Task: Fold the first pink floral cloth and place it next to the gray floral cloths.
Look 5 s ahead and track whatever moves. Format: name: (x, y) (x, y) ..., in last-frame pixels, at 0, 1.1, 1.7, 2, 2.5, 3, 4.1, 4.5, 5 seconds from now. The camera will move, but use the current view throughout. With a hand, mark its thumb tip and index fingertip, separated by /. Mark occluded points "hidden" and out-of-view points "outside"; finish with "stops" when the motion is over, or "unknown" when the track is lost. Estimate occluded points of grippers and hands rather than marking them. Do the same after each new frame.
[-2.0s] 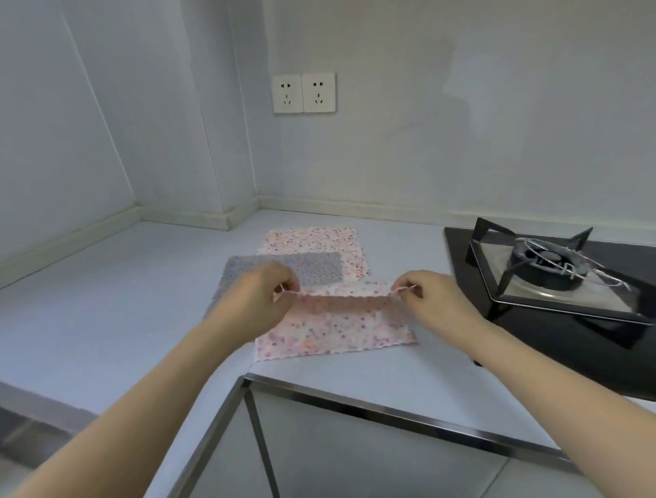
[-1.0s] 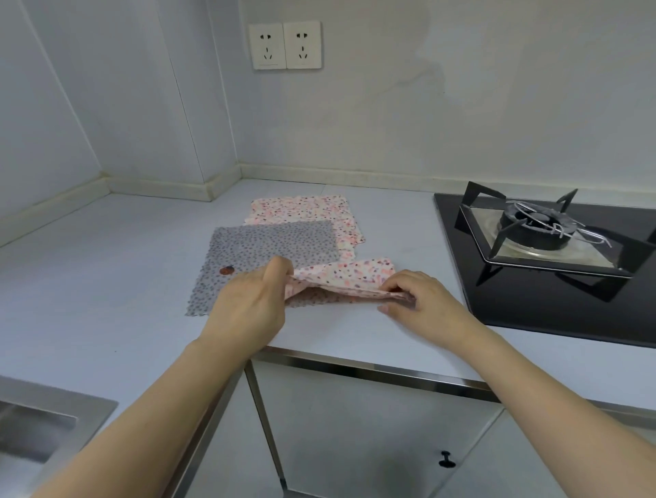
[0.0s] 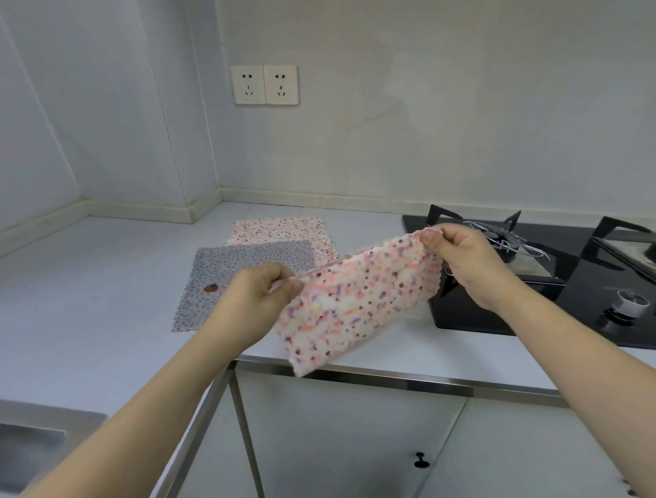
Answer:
pink floral cloth: (359, 298) (349, 317) (349, 320) (346, 318) (346, 317) (343, 316) (354, 311) (364, 337) (377, 321)
left hand: (300, 279)/(298, 293) (280, 305)/(283, 310) (296, 309)/(290, 310) (296, 308)/(294, 310) (294, 308)/(296, 310) (285, 309)/(294, 299) (273, 329)/(303, 322) (312, 362)/(309, 350) (360, 280)/(349, 294)
right hand: (420, 231)/(413, 241) (347, 286)/(350, 271) (343, 290)/(337, 288) (339, 283)/(338, 283) (336, 285)/(336, 287) (348, 281)/(346, 265) (313, 390)/(326, 356) (358, 353)/(358, 366) (414, 295)/(415, 307)

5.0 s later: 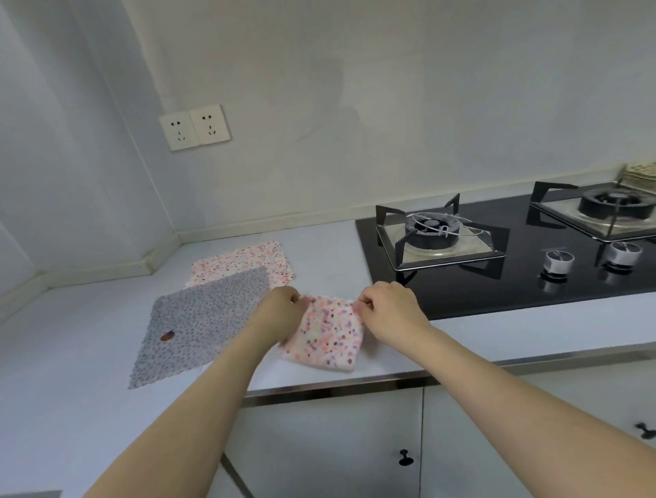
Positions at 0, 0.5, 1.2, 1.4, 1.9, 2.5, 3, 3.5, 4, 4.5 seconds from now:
pink floral cloth: (326, 333) (329, 339) (319, 341) (317, 341) (317, 343) (318, 346) (337, 296) (326, 238) (370, 129) (481, 113)
left hand: (305, 296)/(296, 312) (300, 314)/(295, 311) (347, 365)/(332, 368) (339, 367)/(330, 370) (327, 386)/(333, 368) (292, 348)/(300, 330) (307, 274)/(314, 284) (300, 215)/(305, 225) (332, 112)/(341, 127) (444, 87)/(450, 100)
right hand: (354, 300)/(359, 311) (350, 306)/(361, 312) (343, 313)/(356, 322) (343, 314)/(357, 321) (345, 313)/(358, 315) (331, 326)/(342, 318) (350, 268)/(357, 243) (347, 219)/(342, 231) (404, 88)/(395, 104) (519, 85)/(508, 101)

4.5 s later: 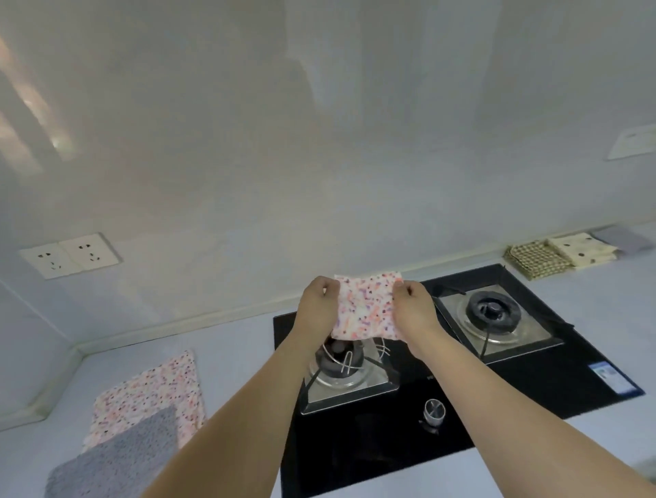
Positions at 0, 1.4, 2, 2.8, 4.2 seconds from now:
pink floral cloth: (367, 306) outside outside outside outside
left hand: (332, 279)/(339, 288) (597, 224)/(598, 229) outside outside (500, 246)/(488, 234)
right hand: (400, 279)/(393, 284) (640, 230)/(627, 238) outside outside (551, 243)/(538, 226)

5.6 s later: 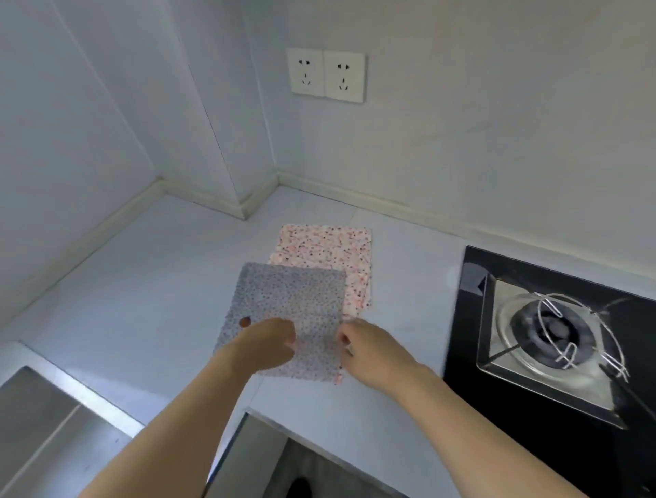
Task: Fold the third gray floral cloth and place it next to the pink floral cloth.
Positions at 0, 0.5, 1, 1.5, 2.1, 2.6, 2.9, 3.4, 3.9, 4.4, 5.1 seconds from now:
gray floral cloth with strawberry patch: (285, 318) (280, 321) (283, 335) (283, 457) (349, 377) (362, 384) (365, 386) (350, 381) (340, 395) (340, 386) (350, 411)
left hand: (288, 344)/(294, 336) (267, 356)/(260, 359) (269, 333)/(265, 341) outside/(285, 467) (285, 315)/(289, 327) (359, 371)/(360, 335) (346, 342)/(344, 343) (293, 396)/(310, 384) (284, 421)/(290, 416) (281, 377)/(288, 385) (290, 401)/(285, 402)
right hand: (344, 344)/(340, 341) (306, 361)/(309, 358) (317, 351)/(323, 373) (376, 444)/(396, 486) (424, 338)/(416, 337) (403, 354)/(396, 346) (423, 367)/(413, 356) (405, 404)/(390, 393) (398, 439)/(398, 429) (386, 423)/(392, 416) (435, 411)/(423, 408)

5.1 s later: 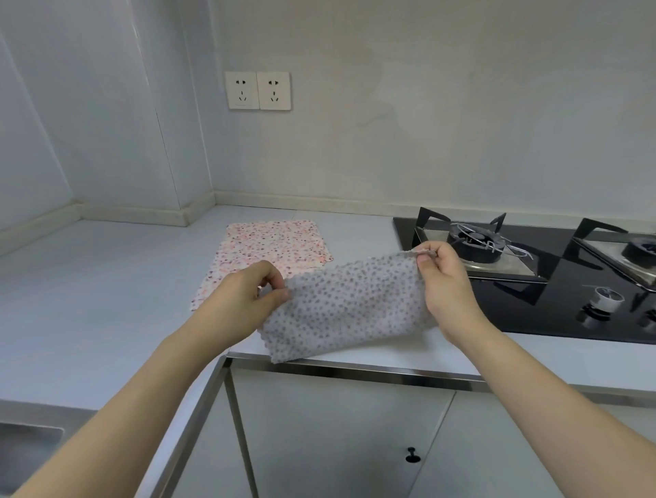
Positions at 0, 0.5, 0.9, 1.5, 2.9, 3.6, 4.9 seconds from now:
gray floral cloth with strawberry patch: (348, 306) (343, 314) (333, 311) (337, 313) (340, 305) (356, 317) (378, 321)
left hand: (289, 287)/(284, 289) (291, 289)/(281, 297) (282, 293)/(281, 292) (279, 296)/(284, 300) (268, 314)/(296, 305) (308, 316)/(313, 304) (336, 333)/(332, 334)
right hand: (423, 252)/(413, 249) (403, 255)/(402, 261) (387, 272)/(375, 267) (340, 291)/(353, 270) (300, 371)/(313, 331) (361, 329)/(357, 336) (398, 333)/(400, 347)

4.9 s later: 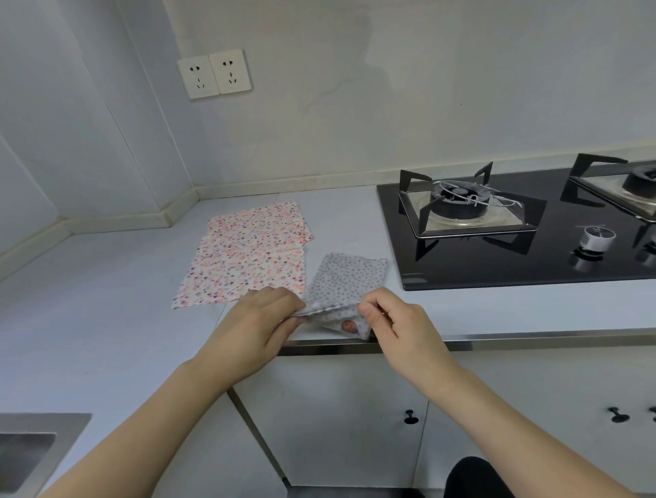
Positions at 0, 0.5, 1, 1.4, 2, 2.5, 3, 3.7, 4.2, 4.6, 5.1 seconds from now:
gray floral cloth with strawberry patch: (343, 296) (341, 275) (351, 282) (359, 290) (353, 299) (354, 296) (358, 264) (323, 293) (317, 294) stops
left hand: (302, 313)/(300, 314) (323, 243)/(321, 256) (340, 247)/(326, 255) (356, 257)/(338, 267) (324, 289)/(333, 283) (359, 328)/(343, 291) (324, 226)/(332, 229) (326, 307)/(330, 303) (310, 315)/(299, 312) (324, 311)/(315, 319) (305, 330)/(308, 356)
right hand: (363, 304)/(366, 318) (370, 244)/(373, 256) (380, 255)/(381, 254) (386, 280)/(378, 268) (368, 286)/(374, 277) (378, 268)/(370, 248) (360, 231)/(360, 197) (333, 274)/(323, 264) (324, 271)/(329, 248) (314, 291)/(301, 272) (317, 285)/(310, 262)

